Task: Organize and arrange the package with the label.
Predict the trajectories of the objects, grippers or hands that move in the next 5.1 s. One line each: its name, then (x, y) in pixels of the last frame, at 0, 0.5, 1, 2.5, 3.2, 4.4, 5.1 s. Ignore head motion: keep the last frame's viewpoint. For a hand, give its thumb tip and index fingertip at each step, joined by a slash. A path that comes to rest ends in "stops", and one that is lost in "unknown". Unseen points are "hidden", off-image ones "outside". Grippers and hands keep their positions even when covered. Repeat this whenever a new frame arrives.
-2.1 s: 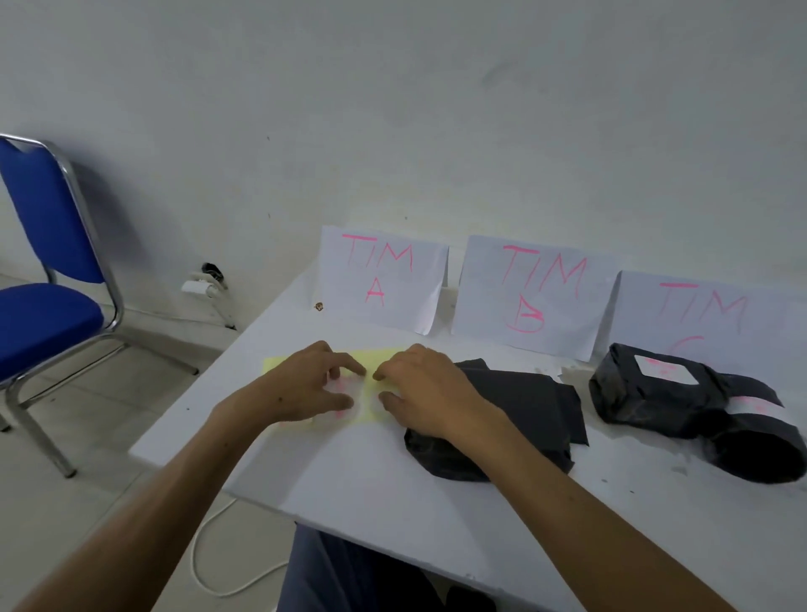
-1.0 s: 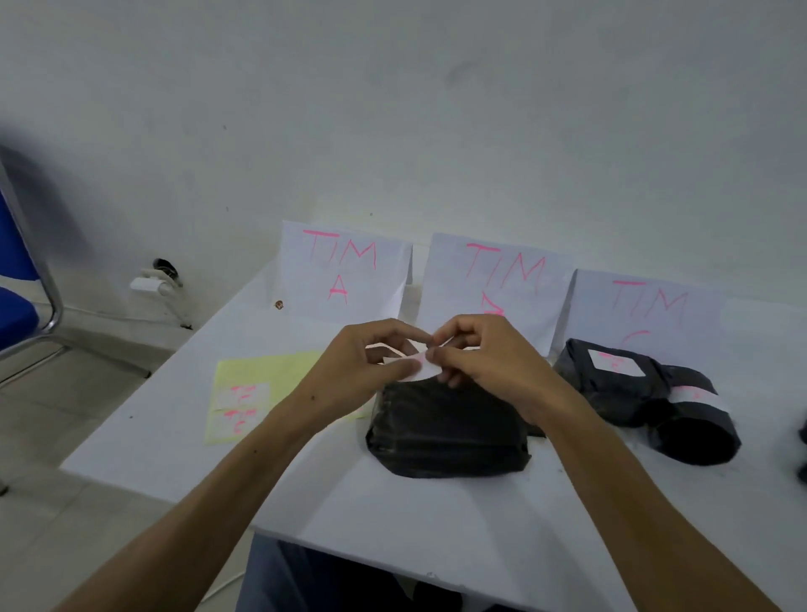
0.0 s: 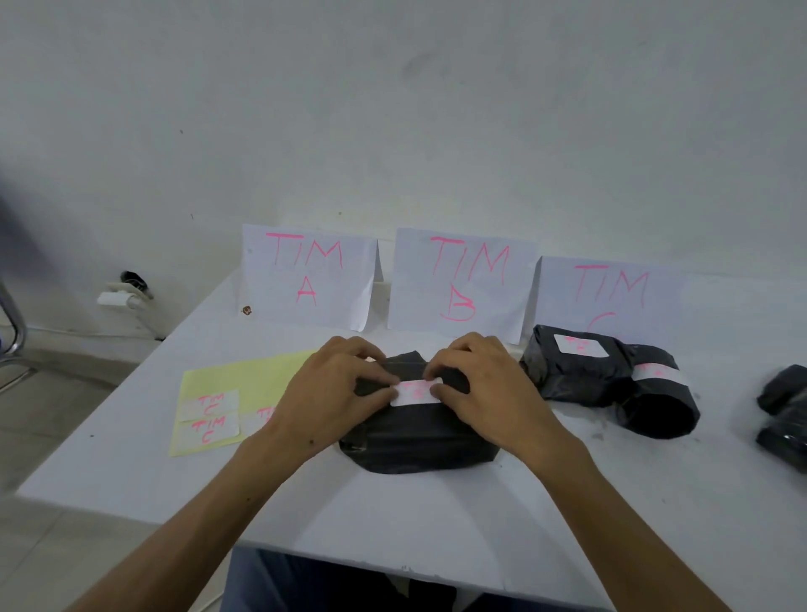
wide matte black package: (416, 424) (422, 418) (434, 409) (535, 431) (547, 433) stops
small glossy taped black package: hidden outside outside outside (696, 375) (379, 431) (380, 429)
white TIM B sticker: (415, 392) (419, 389) (434, 383) (533, 408) (550, 413) stops
left hand: (396, 388)/(400, 379) (404, 388)/(353, 353) (418, 368)/(365, 326) (607, 483)/(623, 466) (620, 432)/(621, 416) (295, 413)/(291, 384) (235, 416)/(241, 391)
right hand: (429, 383)/(424, 364) (434, 371)/(458, 369) (461, 368)/(478, 362) (751, 431)/(800, 415) (734, 368)/(698, 371) (359, 401)/(369, 404) (355, 377)/(372, 388)

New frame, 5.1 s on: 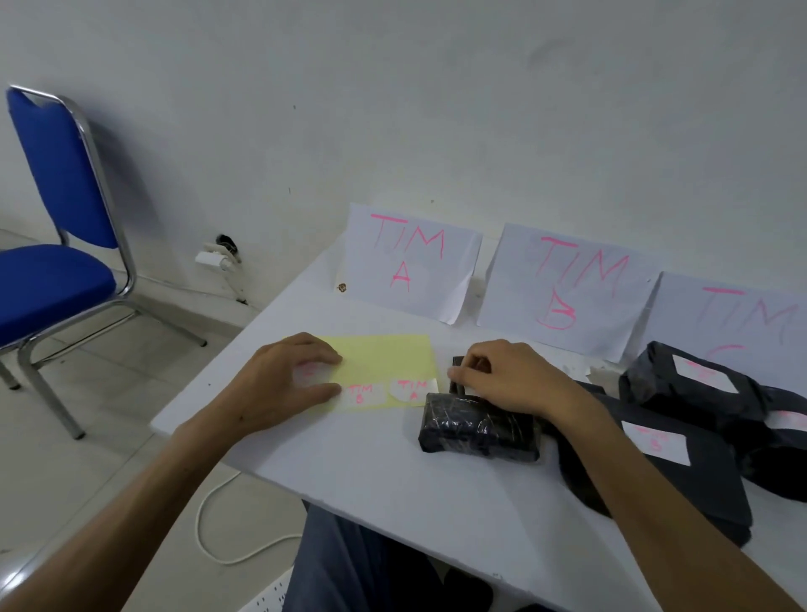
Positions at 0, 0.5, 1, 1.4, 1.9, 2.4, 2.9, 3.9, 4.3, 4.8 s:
small glossy taped black package: (479, 427) (479, 427) (479, 427) (479, 427) (479, 427) (479, 427) (479, 427) (478, 433) (480, 430) (520, 368)
white TIM A sticker: (414, 390) (414, 390) (414, 390) (409, 390) (412, 387) (466, 384) (471, 410) (469, 413) (475, 419) (512, 352)
left hand: (337, 390)/(339, 366) (327, 381)/(332, 368) (329, 373)/(329, 361) (381, 390)/(378, 363) (382, 391)/(379, 363) (405, 369)/(407, 368) (456, 395)/(461, 374) (445, 414)/(464, 383) (455, 447)/(466, 385) (512, 387)/(490, 348)
right hand: (451, 370)/(467, 384) (488, 346)/(480, 362) (420, 356)/(421, 361) (422, 395)/(442, 378) (426, 373)/(417, 365) (465, 365)/(472, 360) (481, 391)/(495, 393) (492, 414)/(484, 400) (496, 441)/(488, 390) (623, 395)/(638, 344)

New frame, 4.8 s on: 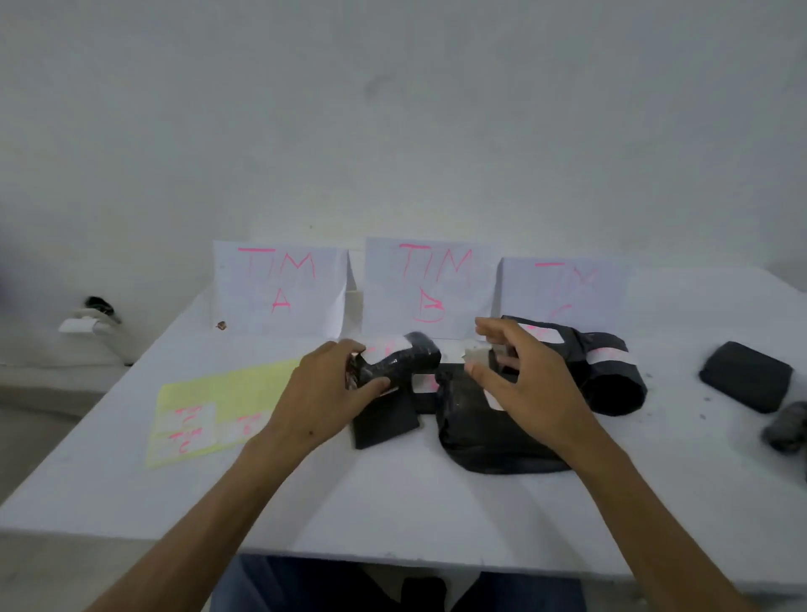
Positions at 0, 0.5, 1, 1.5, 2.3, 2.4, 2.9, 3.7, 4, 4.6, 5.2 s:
flat square black package: (746, 376) (746, 376) (771, 371) (696, 378) (617, 342) (596, 339) (414, 365) (317, 469) stops
white TIM B sticker: (245, 427) (245, 427) (245, 427) (245, 427) (245, 427) (245, 427) (245, 427) (245, 427) (245, 427) (234, 421) (271, 405)
left hand: (387, 381)/(366, 351) (510, 372)/(503, 336) (673, 513)/(670, 462) (675, 508)/(669, 460) (600, 329)/(602, 341) (581, 344)/(568, 339) (374, 349)/(396, 351) (266, 432)/(274, 415) (281, 425)/(255, 417) (247, 404)/(241, 411) (270, 391)/(270, 395)
right hand: (470, 365)/(475, 319) (611, 360)/(607, 346) (693, 377)/(723, 360) (673, 392)/(695, 372) (638, 360)/(642, 329) (617, 359)/(639, 316) (465, 352)/(461, 325) (352, 408)/(363, 393) (311, 417)/(301, 415) (282, 416)/(274, 408) (262, 415)/(263, 376)

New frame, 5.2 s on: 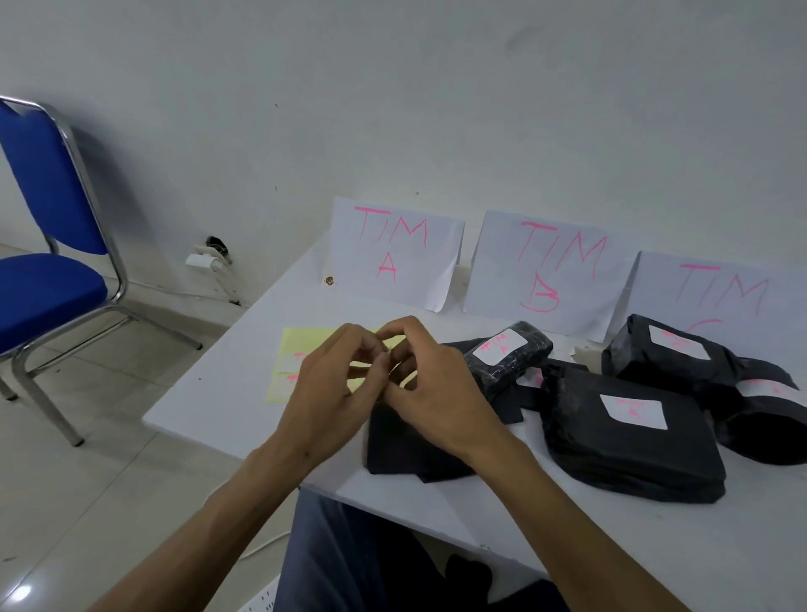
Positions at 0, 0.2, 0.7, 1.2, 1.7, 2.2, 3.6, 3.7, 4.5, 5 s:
flat square black package: (414, 444) (414, 444) (414, 444) (426, 441) (425, 439) (432, 445) (596, 404) stops
white TIM B sticker: (378, 368) (409, 378) (422, 419) (421, 429) (420, 429) (424, 442) (604, 401) stops
left hand: (381, 355)/(382, 359) (408, 353)/(407, 360) (405, 414)/(419, 411) (419, 426)/(421, 418) (423, 423)/(388, 382) (422, 413)/(403, 408) (800, 482)/(776, 426) outside outside outside
right hand: (372, 378)/(377, 339) (413, 375)/(418, 359) (448, 413)/(446, 413) (438, 430)/(440, 418) (458, 424)/(478, 424) (444, 433)/(479, 419) outside outside outside outside

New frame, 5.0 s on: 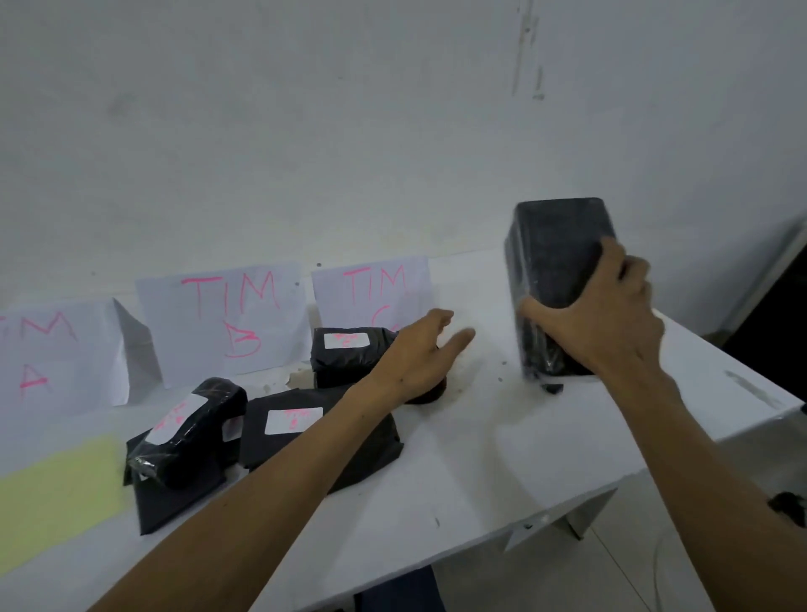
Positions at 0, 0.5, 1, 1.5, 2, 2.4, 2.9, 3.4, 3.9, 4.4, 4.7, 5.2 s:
large black wrapped box: (562, 288) (323, 321) outside (64, 556) (81, 551) stops
white TIM C sticker: outside outside outside outside outside outside outside outside outside (30, 500) (41, 509) (59, 507)
left hand: (470, 330)/(452, 313) (265, 230)/(222, 223) outside outside outside outside outside outside outside (13, 489)/(37, 456) (33, 497)/(46, 465) (56, 495)/(44, 475)
right hand: (520, 306)/(602, 244) (303, 353)/(338, 240) outside outside outside outside (12, 475)/(6, 470) (7, 473)/(5, 475) (46, 380)/(21, 408) (73, 475)/(89, 475) (65, 490)/(100, 483) (64, 501)/(113, 470)

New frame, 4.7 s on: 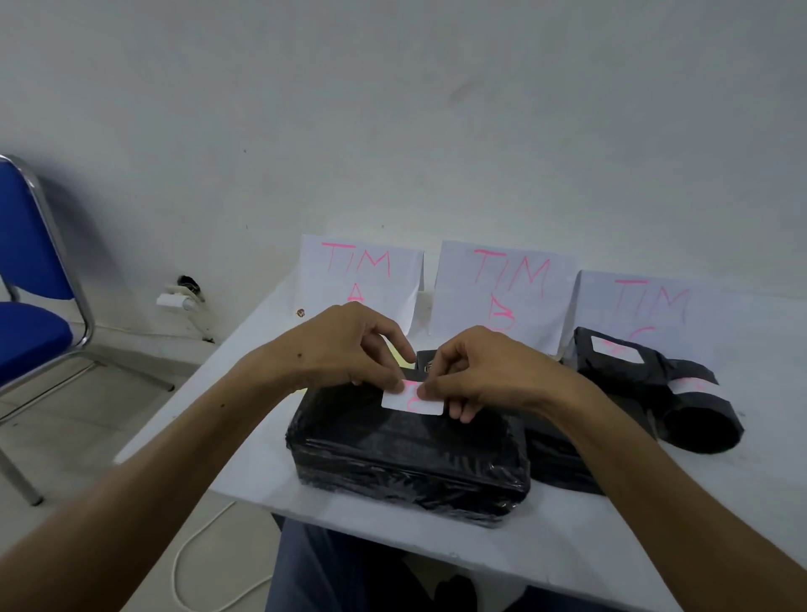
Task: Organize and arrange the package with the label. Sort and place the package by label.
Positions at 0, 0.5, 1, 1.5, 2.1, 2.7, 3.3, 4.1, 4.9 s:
left hand: (404, 386)/(411, 366) (409, 390)/(404, 372) (407, 388)/(407, 376) (386, 403)/(407, 378) (315, 323)/(323, 329) (310, 382)/(303, 360) (312, 378)/(299, 367) (302, 382)/(272, 355) (316, 378)/(288, 347)
right hand: (419, 390)/(434, 395) (414, 397)/(442, 389) (425, 405)/(431, 385) (438, 413)/(424, 392) (402, 367)/(423, 386) (378, 347)/(380, 361) (380, 344)/(383, 365) (329, 342)/(341, 362) (326, 366)/(315, 364)

